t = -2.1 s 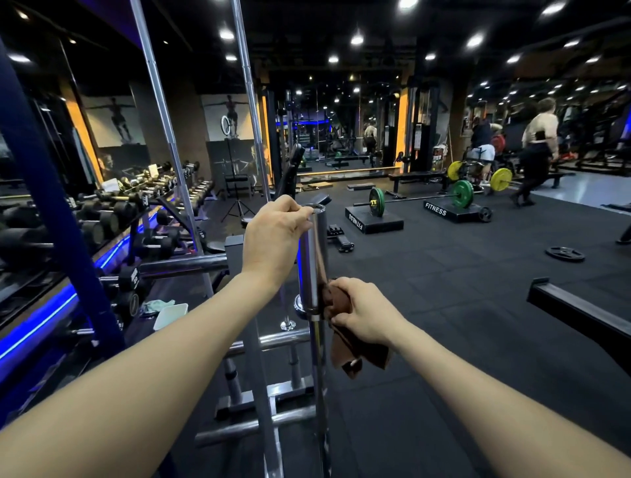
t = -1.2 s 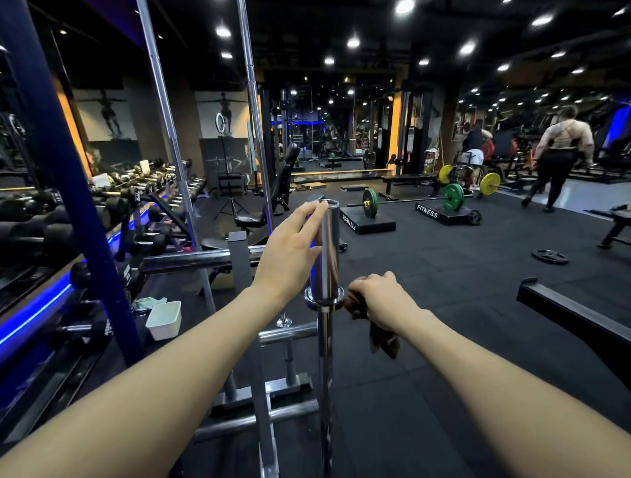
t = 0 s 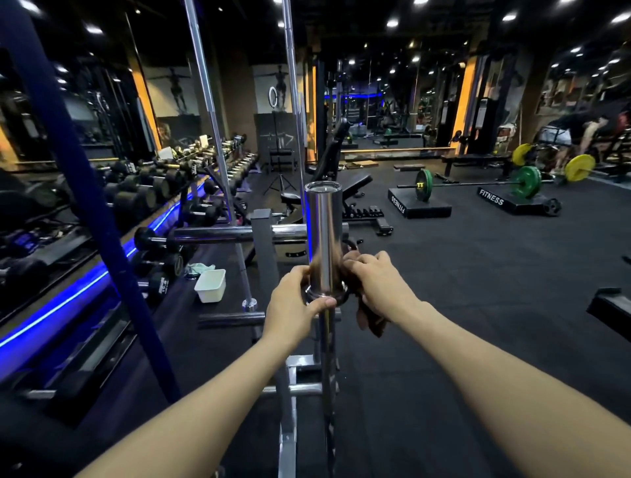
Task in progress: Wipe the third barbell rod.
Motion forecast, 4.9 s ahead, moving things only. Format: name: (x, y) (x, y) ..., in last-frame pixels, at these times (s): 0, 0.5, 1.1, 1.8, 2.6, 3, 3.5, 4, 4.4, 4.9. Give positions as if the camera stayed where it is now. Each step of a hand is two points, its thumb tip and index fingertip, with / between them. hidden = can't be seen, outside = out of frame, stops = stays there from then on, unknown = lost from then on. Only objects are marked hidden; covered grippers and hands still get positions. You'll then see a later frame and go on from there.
brown cleaning cloth: (363, 301) (371, 342) (350, 349) (338, 351) (332, 307) (336, 311) (333, 305) (335, 306) (338, 305) (339, 327)
left hand: (333, 300)/(317, 273) (323, 309)/(310, 294) (316, 323)/(322, 314) (329, 380)/(326, 345) (332, 374)/(327, 339) (331, 374)/(327, 340) (331, 375)/(328, 340) (333, 372)/(329, 339) (331, 374)/(327, 341) (327, 376)/(330, 352)
right hand: (369, 282)/(346, 260) (364, 323)/(365, 296) (345, 320)/(347, 309) (325, 351)/(334, 329) (318, 307)/(337, 291) (320, 309)/(345, 294) (318, 301)/(346, 290) (325, 301)/(348, 291) (321, 301)/(348, 286) (319, 322)/(345, 307)

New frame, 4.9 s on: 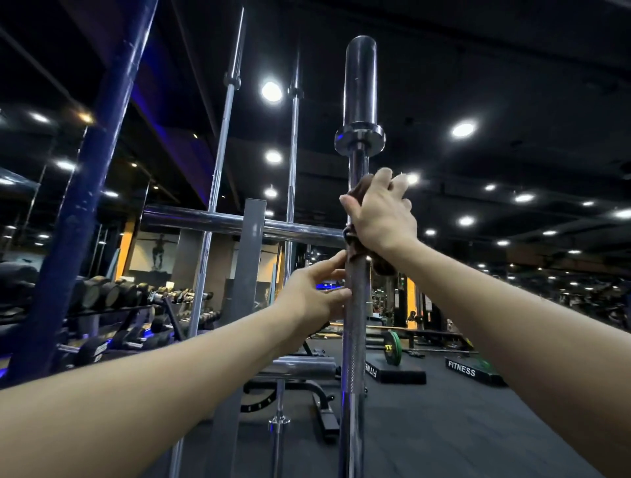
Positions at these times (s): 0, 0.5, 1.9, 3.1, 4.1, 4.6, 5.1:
brown cleaning cloth: (365, 222) (365, 258) (364, 201) (362, 309) (362, 332) (356, 353) (360, 362)
left hand: (351, 293)/(355, 251) (353, 316)/(354, 268) (356, 316)/(353, 264) (351, 339)/(350, 288) (340, 353)/(346, 313) stops
right hand: (343, 193)/(375, 180) (341, 223)/(368, 217) (349, 184)/(379, 175) (343, 291)/(367, 278) (343, 311)/(371, 298) (342, 329)/(369, 315) (344, 336)/(368, 324)

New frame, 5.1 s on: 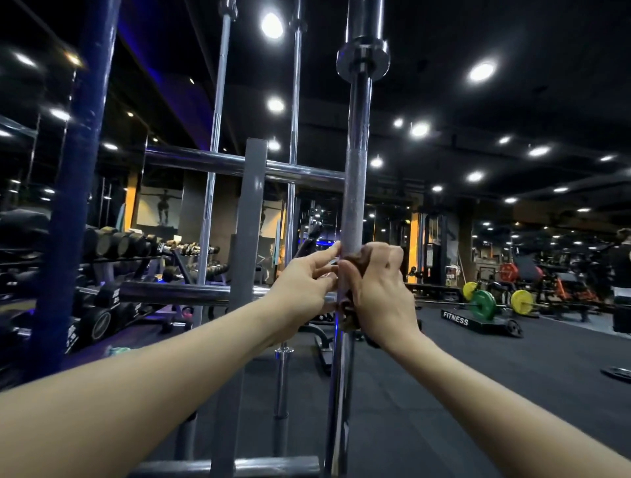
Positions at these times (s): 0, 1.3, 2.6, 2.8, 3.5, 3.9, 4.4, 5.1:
brown cleaning cloth: (355, 281) (363, 188) (356, 260) (356, 221) (376, 426) outside outside outside
left hand: (335, 273)/(347, 241) (343, 273)/(351, 246) (341, 271)/(354, 249) (336, 270)/(352, 251) (328, 380)/(337, 359) outside outside outside
right hand: (340, 257)/(364, 249) (349, 163)/(380, 156) (340, 238)/(370, 232) (342, 189)/(374, 188) (371, 359)/(386, 360) (398, 473)/(382, 477) outside outside

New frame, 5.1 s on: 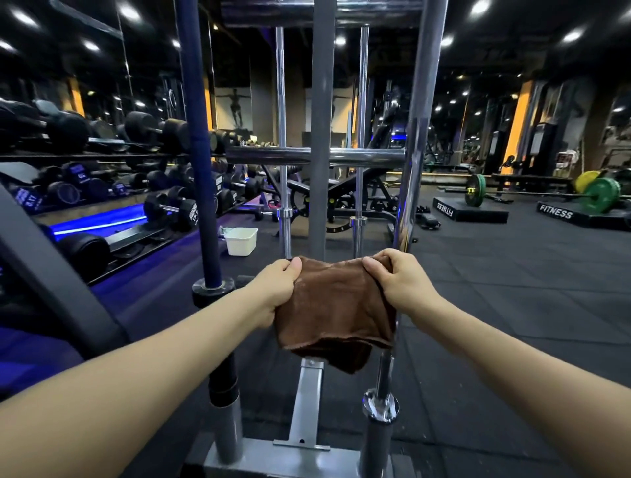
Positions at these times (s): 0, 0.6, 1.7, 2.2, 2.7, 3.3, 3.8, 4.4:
brown cleaning cloth: (333, 310) (387, 241) (504, 51) outside outside outside outside outside
left hand: (299, 256)/(308, 272) (364, 236)/(362, 226) outside outside outside outside (437, 39)/outside (432, 39)/outside
right hand: (363, 257)/(365, 266) (376, 194)/(379, 216) outside outside outside outside outside outside

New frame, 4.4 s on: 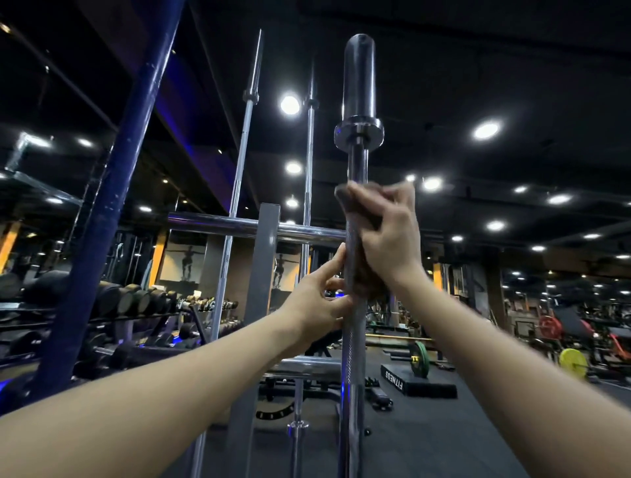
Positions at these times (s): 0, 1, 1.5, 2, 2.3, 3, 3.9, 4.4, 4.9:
brown cleaning cloth: (363, 235) (364, 270) (363, 281) (362, 294) (366, 303) (364, 342) (364, 349) (363, 375) (360, 398)
left hand: (363, 298)/(356, 241) (360, 342)/(352, 273) (361, 341)/(355, 283) (358, 369)/(352, 305) (361, 385)/(345, 316) (348, 384)/(352, 340) (347, 389)/(356, 358) (334, 397)/(351, 377) (330, 420)/(353, 421)
right hand: (348, 209)/(350, 175) (352, 257)/(353, 215) (348, 266)/(351, 227) (350, 278)/(350, 238) (349, 282)/(346, 245) (347, 323)/(353, 291) (361, 320)/(369, 281) (337, 357)/(345, 319) (342, 378)/(372, 336)

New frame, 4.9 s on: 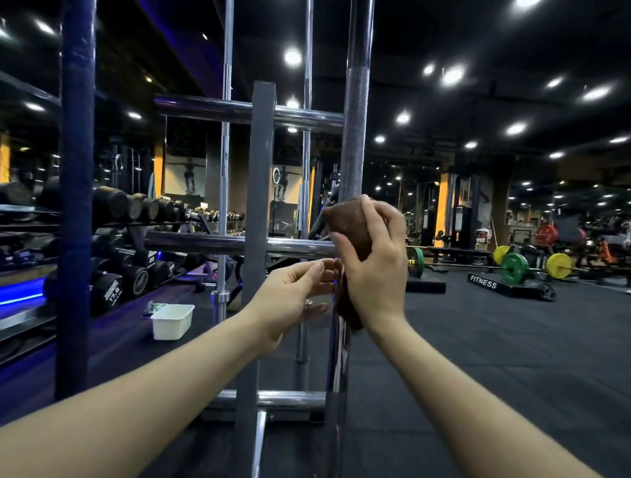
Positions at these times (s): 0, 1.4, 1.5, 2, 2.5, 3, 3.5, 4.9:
brown cleaning cloth: (351, 246) (355, 314) (356, 276) (353, 348) (352, 408) (353, 432) (350, 442) (334, 447)
left hand: (324, 263)/(343, 264) (324, 307)/(342, 300) (322, 305)/(340, 300) (319, 343)/(337, 333) (319, 360)/(335, 350) (319, 365)/(337, 356) (318, 363)/(337, 355) (311, 431)/(329, 418)
right hand: (335, 230)/(364, 195) (341, 285)/(351, 260) (342, 249)/(353, 228) (336, 314)/(349, 290) (334, 370)/(348, 340) (337, 396)/(344, 361) (338, 408)/(343, 372) (328, 425)/(348, 380)

